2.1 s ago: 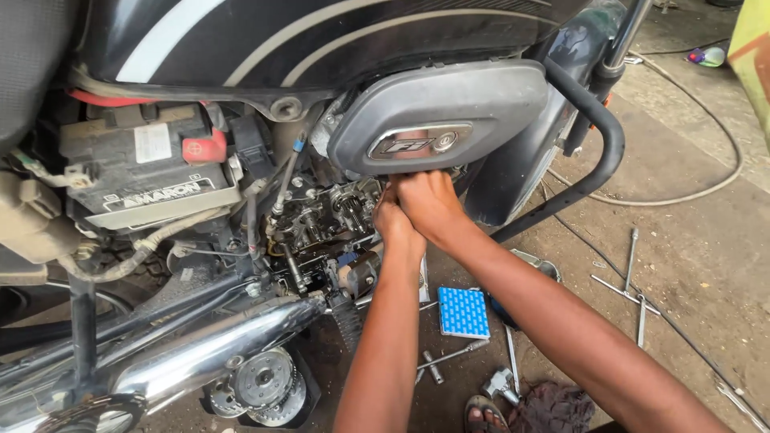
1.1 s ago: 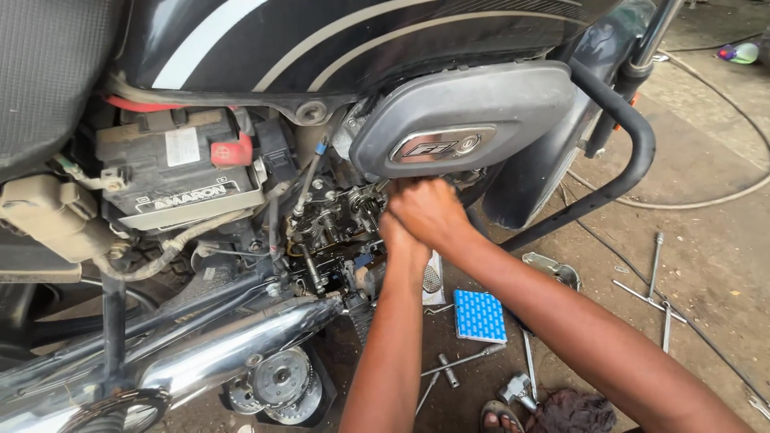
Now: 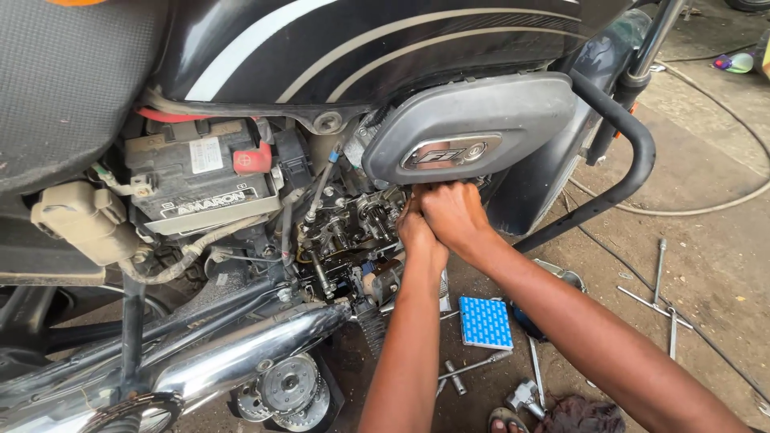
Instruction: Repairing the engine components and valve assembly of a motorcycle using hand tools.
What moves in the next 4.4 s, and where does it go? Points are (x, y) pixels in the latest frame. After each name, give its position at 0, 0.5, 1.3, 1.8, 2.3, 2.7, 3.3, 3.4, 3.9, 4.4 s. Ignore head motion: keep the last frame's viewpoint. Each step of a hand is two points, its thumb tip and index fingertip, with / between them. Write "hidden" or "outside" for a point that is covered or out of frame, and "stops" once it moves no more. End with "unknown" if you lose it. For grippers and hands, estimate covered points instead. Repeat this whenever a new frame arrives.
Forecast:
dark metal ring washer: hidden hidden hidden (419, 211) (400, 225) (401, 233) (400, 233) (400, 233) (388, 226) hidden
left hand: (414, 189)/(424, 182) (417, 198)/(424, 192) (409, 195)/(410, 198) (411, 214)/(414, 200) (416, 231)/(404, 232) (412, 237)/(408, 234) (412, 236)/(401, 236) (415, 239)/(407, 238) (406, 233)/(404, 233) (391, 235)/(385, 231)
right hand: (427, 199)/(426, 191) (426, 201)/(422, 188) (421, 195)/(424, 179) (432, 223)/(440, 204) (509, 353)/(511, 344) outside outside outside outside (480, 414)/(481, 406)

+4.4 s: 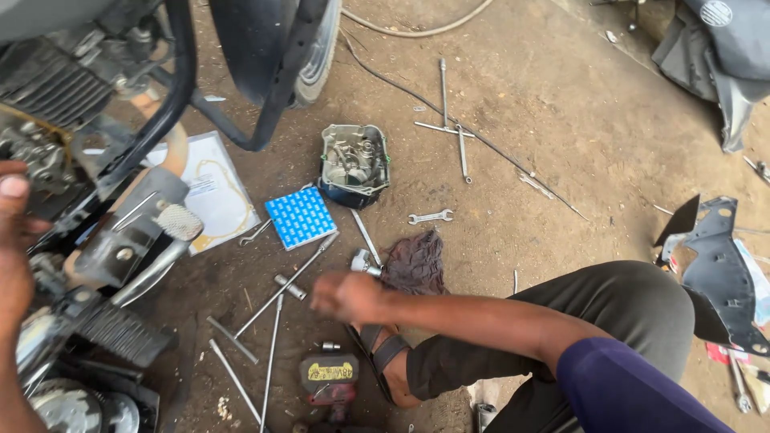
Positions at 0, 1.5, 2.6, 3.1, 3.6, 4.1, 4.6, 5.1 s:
steel hammer with metal handle: (373, 269) (373, 269) (366, 262) (369, 251) (369, 409) (313, 423) (166, 391) outside
maroon rag: (415, 263) (385, 411) (359, 406) (359, 406) (359, 406) hidden hidden hidden
left hand: (19, 183)/(21, 177) outside outside outside unknown
right hand: (319, 308)/(318, 300) outside (379, 272)/(383, 255) (364, 258)/(372, 249) (383, 417)/(387, 391) (356, 409)/(355, 374) (261, 343)/(277, 320) (27, 246)/outside

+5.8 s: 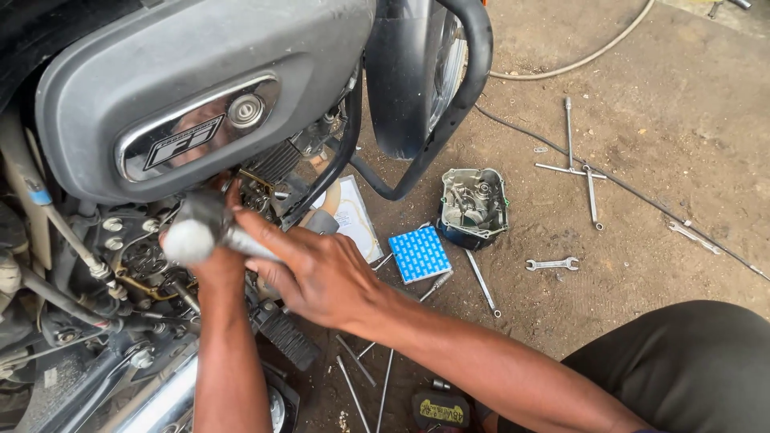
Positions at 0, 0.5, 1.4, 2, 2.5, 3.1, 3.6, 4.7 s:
dark metal ring washer: hidden hidden (212, 185) hidden hidden hidden (211, 204) (226, 181)
steel hammer with metal handle: (247, 243) (253, 239) (242, 253) (252, 237) (251, 236) (252, 231) (307, 256) (487, 353)
left hand: (245, 180)/(220, 161) (240, 182)/(217, 165) (227, 186)/(217, 176) (230, 194)/(217, 179) (246, 194)/(232, 182) (242, 189)/(232, 182) (230, 200)/(216, 194) (232, 180)/(218, 171)
right hand: (257, 271)/(240, 207) (252, 261)/(245, 198) (244, 282)/(232, 216) (252, 264)/(243, 201) (253, 260)/(247, 199) (254, 257)/(253, 197) (305, 272)/(307, 243) (281, 206)/(243, 169)

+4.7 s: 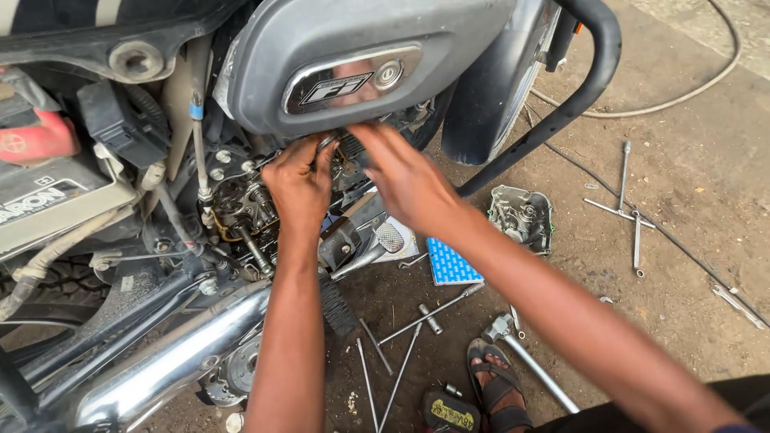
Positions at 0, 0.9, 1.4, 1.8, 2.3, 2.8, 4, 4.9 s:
dark metal ring washer: (326, 142) hidden hidden hidden hidden hidden (264, 417) (252, 372)
left hand: (330, 143)/(323, 132) (330, 159)/(327, 150) (327, 160)/(331, 149) (319, 157)/(322, 142) (328, 175)/(331, 160) (324, 158)/(324, 139) (294, 419)/(276, 384) (289, 374)/(272, 349)
right hand: (372, 175)/(354, 134) (349, 151)/(329, 140) (355, 150)/(335, 139) (337, 155)/(321, 145) (349, 163)/(331, 155) (349, 150)/(318, 139) (350, 173)/(342, 185) (339, 177)/(329, 181)

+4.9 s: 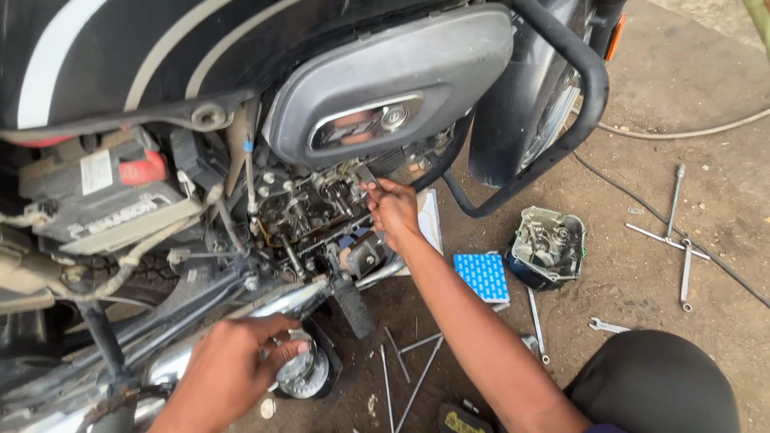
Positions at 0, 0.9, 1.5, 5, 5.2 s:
short dark metal tool: hidden hidden hidden (523, 356) (479, 292)
left hand: (308, 346)/(297, 325) (314, 342)/(302, 319) (313, 349)/(301, 322) (315, 406)/(326, 371) (331, 412)/(327, 375)
right hand: (369, 184)/(360, 187) (370, 183)/(360, 186) (371, 187)/(361, 190) (546, 369)/(526, 350) (502, 303)/(499, 298)

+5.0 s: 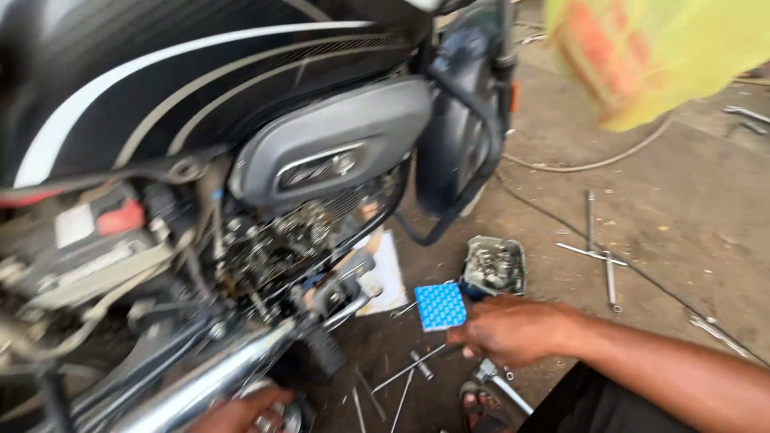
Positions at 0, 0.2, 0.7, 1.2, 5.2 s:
short dark metal tool: (450, 350) (412, 303) (347, 219) (338, 210) hidden
left hand: outside/(285, 403) (288, 430)/(285, 402) (291, 390)/(278, 367) (288, 385)/(276, 364) unknown
right hand: (467, 357)/(453, 346) (430, 308)/(429, 307) (354, 228)/(351, 224) (351, 217)/(345, 210) outside

